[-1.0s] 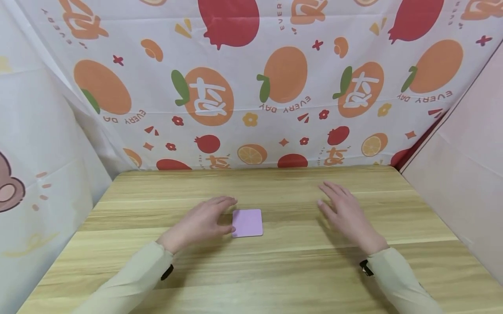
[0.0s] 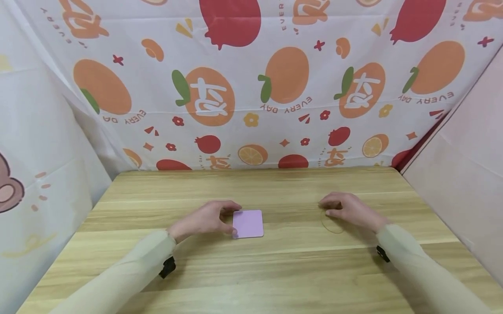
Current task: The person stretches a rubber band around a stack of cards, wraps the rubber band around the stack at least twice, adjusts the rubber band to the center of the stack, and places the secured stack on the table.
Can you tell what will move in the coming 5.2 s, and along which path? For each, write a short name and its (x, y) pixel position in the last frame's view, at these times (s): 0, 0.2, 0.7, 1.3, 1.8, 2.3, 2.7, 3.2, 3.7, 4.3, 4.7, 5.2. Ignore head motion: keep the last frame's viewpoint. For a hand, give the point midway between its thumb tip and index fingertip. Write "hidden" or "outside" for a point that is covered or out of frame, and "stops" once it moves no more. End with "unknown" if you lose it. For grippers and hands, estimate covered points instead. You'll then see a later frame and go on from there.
stack of lilac square cards: (248, 223) (248, 223) (248, 225) (247, 222) (248, 222) (248, 223) (248, 224) (246, 223) (245, 217) (247, 212) (244, 210) (247, 208)
thin tan rubber band: (332, 222) (332, 222) (332, 222) (332, 223) (332, 223) (333, 223) (331, 221) (328, 210) (321, 207) (302, 198) (294, 194) (290, 193)
left hand: (226, 222) (227, 224) (227, 226) (227, 224) (229, 225) (229, 221) (228, 223) (227, 221) (225, 215) (227, 209) (225, 206) (227, 204)
right hand: (310, 210) (309, 211) (309, 214) (310, 214) (310, 213) (312, 212) (313, 210) (313, 203) (303, 200) (286, 196) (278, 195) (270, 193)

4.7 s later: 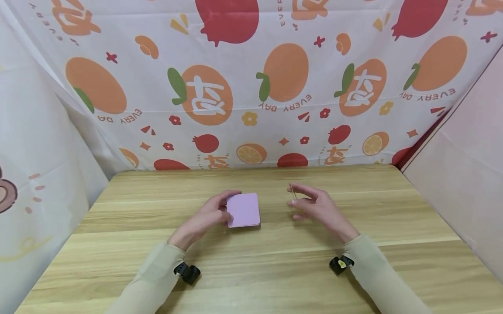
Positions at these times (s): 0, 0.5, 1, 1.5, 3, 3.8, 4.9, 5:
stack of lilac square cards: (243, 210) (246, 209) (252, 208) (258, 210) (258, 201) (253, 190) (237, 185) (237, 185)
thin tan rubber band: (294, 194) (290, 194) (281, 198) (271, 201) (270, 197) (265, 193) (254, 205) (253, 203)
left hand: (223, 207) (226, 204) (232, 203) (238, 204) (236, 206) (231, 195) (217, 191) (218, 191)
right hand: (277, 195) (269, 193) (260, 198) (255, 199) (254, 208) (249, 217) (241, 248) (237, 241)

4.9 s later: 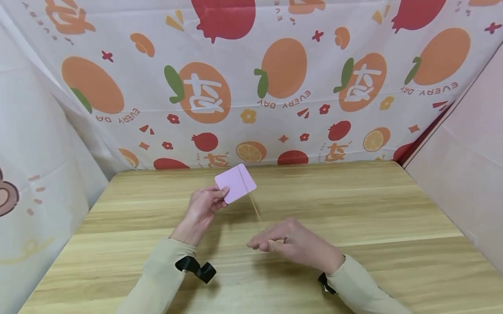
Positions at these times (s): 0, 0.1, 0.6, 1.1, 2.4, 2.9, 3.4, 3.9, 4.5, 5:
stack of lilac square cards: (236, 183) (236, 183) (237, 183) (239, 185) (248, 185) (255, 188) (259, 193) (259, 204) (260, 208) (262, 213)
thin tan rubber band: (253, 203) (252, 201) (253, 197) (257, 197) (262, 194) (268, 193) (271, 200) (274, 210) (278, 216) (279, 220)
left hand: (216, 189) (217, 190) (217, 189) (220, 190) (227, 190) (233, 193) (236, 197) (233, 209) (233, 212) (236, 216)
right hand: (240, 246) (236, 240) (250, 205) (253, 204) (261, 204) (261, 206) (261, 206) (261, 205) (260, 206) (256, 207)

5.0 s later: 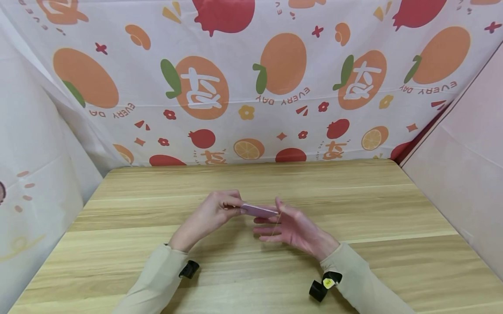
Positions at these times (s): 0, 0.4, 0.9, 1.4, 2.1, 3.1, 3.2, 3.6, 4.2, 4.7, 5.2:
stack of lilac square cards: (259, 211) (260, 211) (262, 211) (251, 200) (246, 198) (247, 200) (247, 199) (248, 200) (248, 199) (251, 201) (257, 205)
thin tan rubber band: (277, 219) (275, 221) (273, 216) (262, 200) (256, 198) (258, 199) (258, 199) (259, 198) (258, 198) (263, 201) (268, 205)
left hand: (233, 214) (237, 214) (237, 211) (227, 202) (224, 199) (226, 200) (226, 201) (227, 202) (226, 202) (230, 205) (234, 207)
right hand: (254, 205) (253, 205) (256, 209) (254, 208) (246, 214) (243, 223) (243, 222) (247, 212) (252, 205) (258, 200) (262, 197)

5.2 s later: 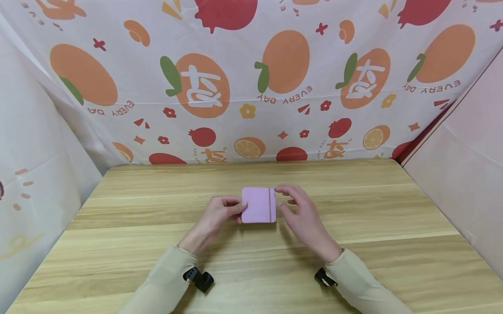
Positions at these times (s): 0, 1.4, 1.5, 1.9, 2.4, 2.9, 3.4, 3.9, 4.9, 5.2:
stack of lilac square cards: (259, 205) (266, 215) (266, 215) (267, 214) (268, 218) (269, 220) (268, 215) (260, 204) (256, 199) (257, 199)
thin tan rubber band: (270, 205) (278, 215) (278, 215) (279, 215) (279, 218) (280, 220) (278, 215) (270, 203) (266, 198) (267, 198)
left hand: (235, 207) (241, 216) (242, 216) (243, 215) (244, 217) (246, 218) (243, 215) (235, 206) (231, 201) (231, 201)
right hand: (264, 197) (265, 198) (265, 198) (265, 199) (264, 202) (263, 203) (267, 193) (266, 196) (257, 219) (256, 219)

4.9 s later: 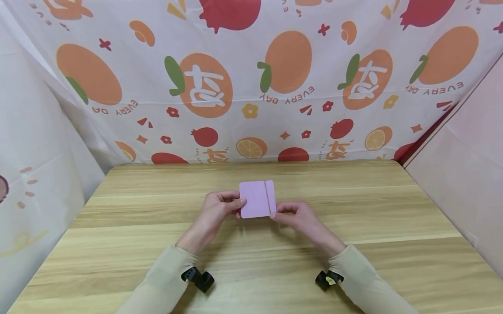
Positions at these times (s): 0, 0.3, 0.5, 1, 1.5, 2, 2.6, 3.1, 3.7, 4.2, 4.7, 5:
stack of lilac square cards: (258, 199) (258, 199) (258, 199) (257, 199) (257, 198) (261, 201) (260, 200) (256, 197) (262, 204) (267, 213) (269, 217) (272, 221)
thin tan rubber band: (268, 198) (268, 198) (268, 198) (267, 197) (266, 197) (268, 200) (267, 199) (264, 196) (269, 204) (276, 214) (277, 218) (278, 223)
left hand: (233, 200) (233, 200) (233, 200) (232, 199) (231, 198) (235, 200) (234, 200) (231, 198) (237, 205) (244, 213) (245, 217) (248, 220)
right hand: (258, 218) (257, 218) (257, 218) (254, 217) (254, 216) (252, 220) (251, 219) (251, 216) (263, 200) (268, 196) (267, 200) (263, 204)

